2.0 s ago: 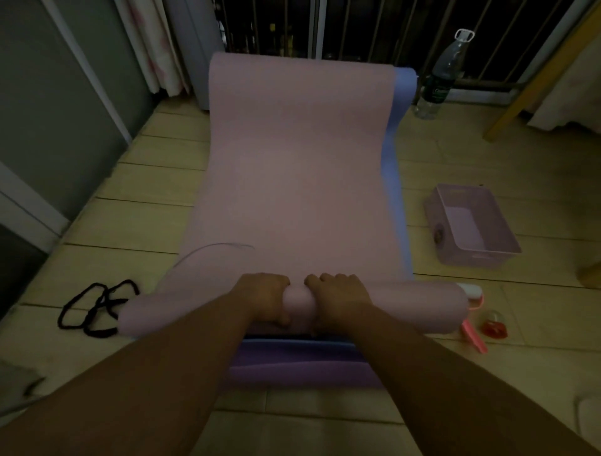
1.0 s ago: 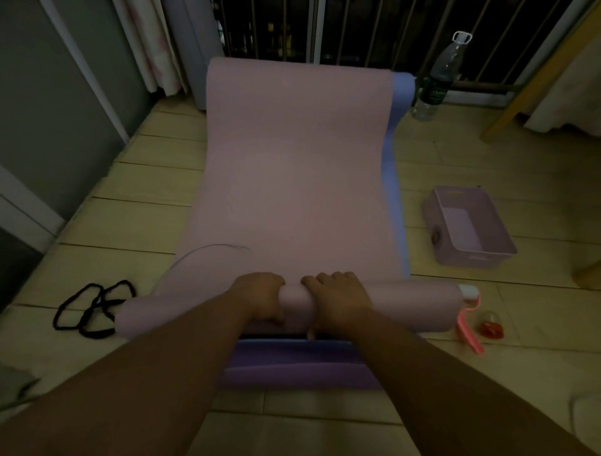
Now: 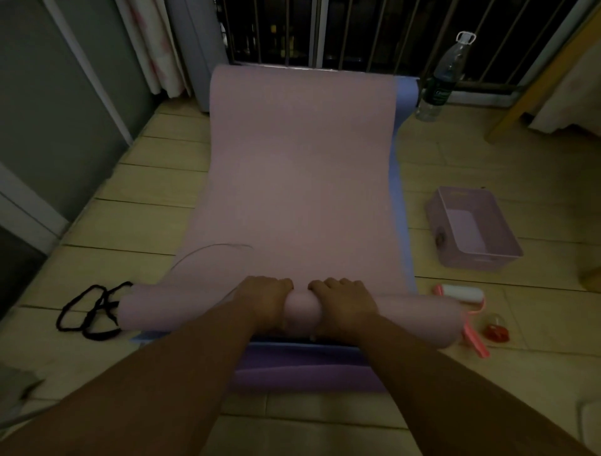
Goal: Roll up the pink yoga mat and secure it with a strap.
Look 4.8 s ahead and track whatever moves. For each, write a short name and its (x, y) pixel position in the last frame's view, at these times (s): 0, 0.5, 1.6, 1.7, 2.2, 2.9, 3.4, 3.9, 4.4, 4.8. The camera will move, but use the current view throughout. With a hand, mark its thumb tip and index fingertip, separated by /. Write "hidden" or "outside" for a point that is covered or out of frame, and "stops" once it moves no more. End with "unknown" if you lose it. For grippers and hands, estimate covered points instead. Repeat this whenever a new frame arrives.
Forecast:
pink yoga mat: (298, 218) (299, 219) (298, 219) (297, 219) (296, 221) (293, 216) (287, 223) (283, 226) stops
thin white cable: (191, 253) (191, 253) (191, 253) (191, 253) (191, 253) (191, 253) (191, 253) (140, 265) (53, 279) (18, 316)
left hand: (288, 326)/(288, 294) (284, 328)/(285, 291) (291, 324)/(290, 289) (290, 321)/(290, 291) (284, 326)/(283, 295) (273, 321)/(269, 288) (241, 276)/(233, 260) (101, 252)/(138, 261) (41, 254)/(69, 285) (211, 262)/(197, 248)
right hand: (311, 336)/(311, 288) (306, 332)/(309, 293) (306, 334)/(309, 288) (307, 337)/(305, 283) (306, 332)/(304, 283) (286, 329)/(290, 285) (276, 319)/(284, 285) (269, 321)/(279, 287) stops

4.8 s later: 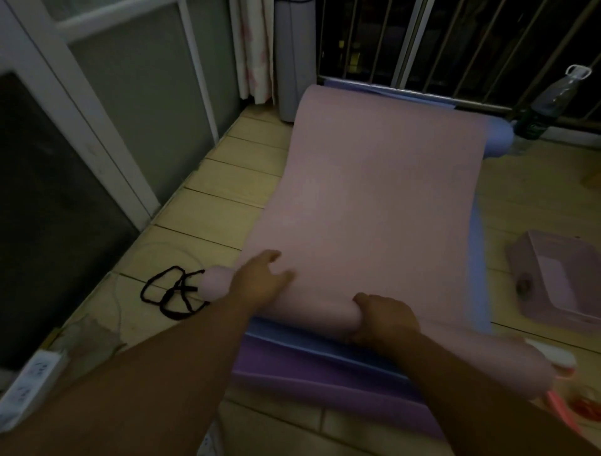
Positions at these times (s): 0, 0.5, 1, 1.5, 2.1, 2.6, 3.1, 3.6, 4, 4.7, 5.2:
pink yoga mat: (368, 244) (376, 244) (388, 245) (384, 241) (379, 241) (378, 235) (379, 235) (382, 238) (383, 233) stops
left hand: (297, 268)/(281, 252) (348, 345)/(348, 315) (373, 351)/(372, 317) (368, 351)/(371, 309) (357, 347)/(367, 304) (358, 343)/(364, 306) (352, 348)/(355, 311) (355, 365)/(361, 321) (359, 355)/(368, 304) (363, 353)/(369, 315) (361, 358)/(373, 302)
right hand: (343, 338)/(355, 308) (373, 357)/(376, 306) (388, 357)/(388, 323) (385, 347)/(390, 315) (383, 347)/(387, 310) (386, 353)/(386, 305) (388, 363)/(385, 307) (390, 376)/(387, 334) (387, 358)/(391, 322) (383, 365)/(384, 326) (380, 358)/(387, 317)

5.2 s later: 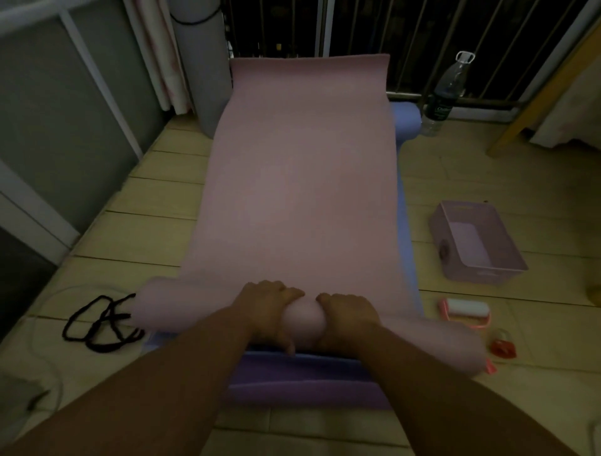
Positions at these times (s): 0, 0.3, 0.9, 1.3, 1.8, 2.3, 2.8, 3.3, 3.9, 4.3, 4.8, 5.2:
pink yoga mat: (304, 224) (297, 226) (297, 226) (301, 224) (301, 227) (300, 225) (301, 223) (297, 225) (294, 250) (295, 249) (294, 251) (295, 254)
left hand: (291, 349)/(301, 293) (288, 341)/(290, 303) (289, 335)/(290, 300) (289, 337)/(292, 295) (285, 342)/(291, 299) (292, 333)/(294, 294) (292, 327)/(293, 289) (287, 325)/(289, 283) (293, 333)/(295, 286) (287, 338)/(292, 294) (287, 338)/(291, 296) (283, 347)/(291, 298)
right hand: (311, 344)/(317, 304) (310, 358)/(304, 294) (316, 354)/(311, 287) (314, 351)/(309, 287) (315, 351)/(312, 293) (311, 342)/(314, 289) (310, 340)/(311, 279) (307, 337)/(309, 276) (318, 338)/(311, 281) (316, 347)/(312, 285) (322, 351)/(315, 282) (319, 348)/(316, 298)

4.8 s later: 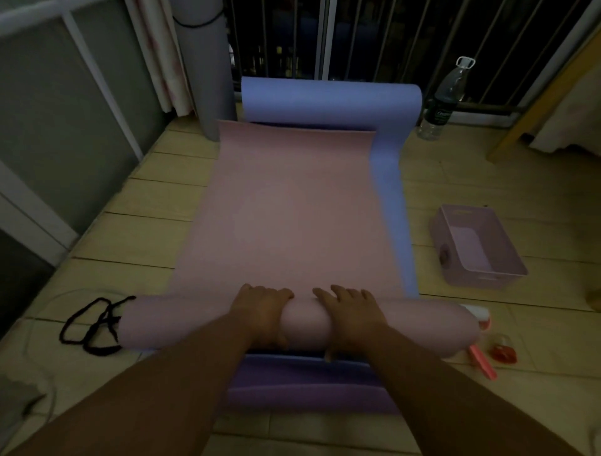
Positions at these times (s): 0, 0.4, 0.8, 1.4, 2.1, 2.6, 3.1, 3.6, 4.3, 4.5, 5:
pink yoga mat: (295, 254) (295, 258) (296, 260) (309, 273) (305, 271) (304, 273) (300, 296) (309, 273) (301, 293) (303, 291) (305, 272)
left hand: (287, 342)/(292, 299) (284, 351)/(292, 301) (282, 352)/(289, 298) (281, 343)/(293, 303) (276, 360)/(285, 311) (287, 342)/(290, 309) (266, 393)/(276, 333) (276, 316)/(283, 274) (289, 386)/(298, 320) (294, 369)/(290, 311) (280, 376)/(289, 304)
right hand: (322, 356)/(316, 286) (320, 352)/(316, 302) (318, 352)/(317, 305) (321, 362)/(324, 319) (318, 360)/(318, 322) (304, 360)/(318, 316) (319, 390)/(331, 338) (327, 306)/(338, 293) (312, 362)/(322, 323) (312, 350)/(318, 318) (321, 365)/(321, 309)

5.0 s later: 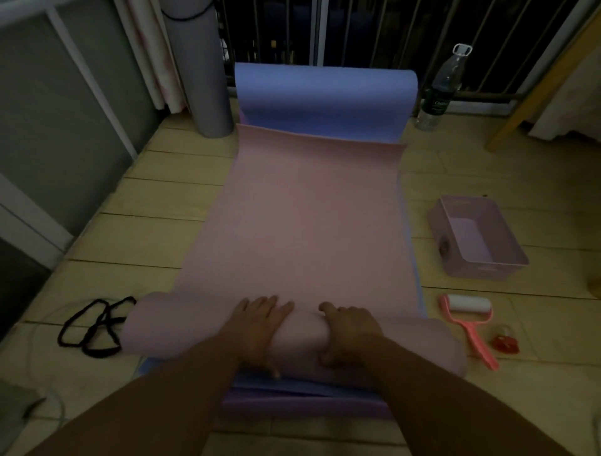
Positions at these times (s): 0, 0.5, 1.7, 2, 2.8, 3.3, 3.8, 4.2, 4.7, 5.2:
pink yoga mat: (303, 268) (298, 276) (293, 269) (295, 267) (297, 271) (293, 278) (295, 281) (292, 283) (298, 290) (301, 290)
left hand: (281, 373)/(288, 301) (285, 361)/(295, 308) (287, 348)/(295, 289) (289, 346)/(295, 284) (291, 353)/(296, 297) (292, 363)/(301, 295) (290, 359)/(299, 296) (293, 348)/(299, 303) (293, 362)/(296, 306) (291, 361)/(298, 295)
right hand: (321, 361)/(320, 305) (321, 363)/(324, 313) (320, 340)/(319, 296) (311, 358)/(311, 294) (318, 344)/(316, 304) (324, 354)/(321, 309) (311, 335)/(324, 306) (324, 362)/(318, 293) (316, 357)/(314, 295) (323, 351)/(319, 306)

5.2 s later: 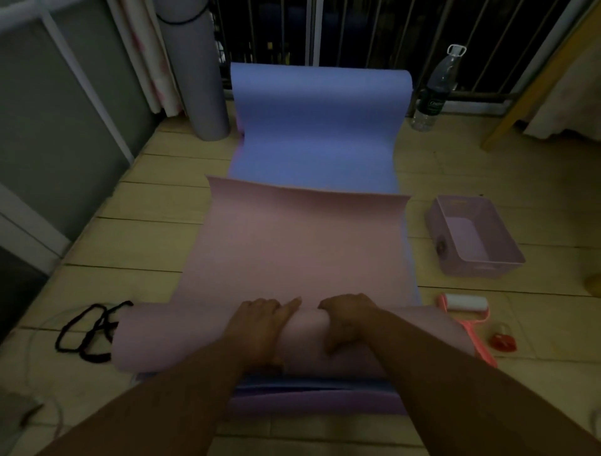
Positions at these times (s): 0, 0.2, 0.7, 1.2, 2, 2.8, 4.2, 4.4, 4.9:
pink yoga mat: (299, 291) (292, 292) (292, 294) (296, 302) (296, 306) (294, 303) (293, 304) (296, 312) (296, 314)
left hand: (289, 364)/(296, 297) (291, 353)/(295, 305) (288, 347)/(290, 305) (292, 360)/(287, 301) (291, 365)/(289, 295) (285, 345)/(289, 301) (288, 339)/(287, 302) (294, 346)/(298, 291) (297, 340)/(296, 302)
right hand: (322, 352)/(317, 307) (315, 362)/(311, 294) (311, 354)/(310, 293) (306, 349)/(312, 301) (317, 349)/(313, 293) (314, 348)/(312, 288) (315, 351)/(309, 284) (318, 345)/(316, 303) (315, 351)/(314, 288)

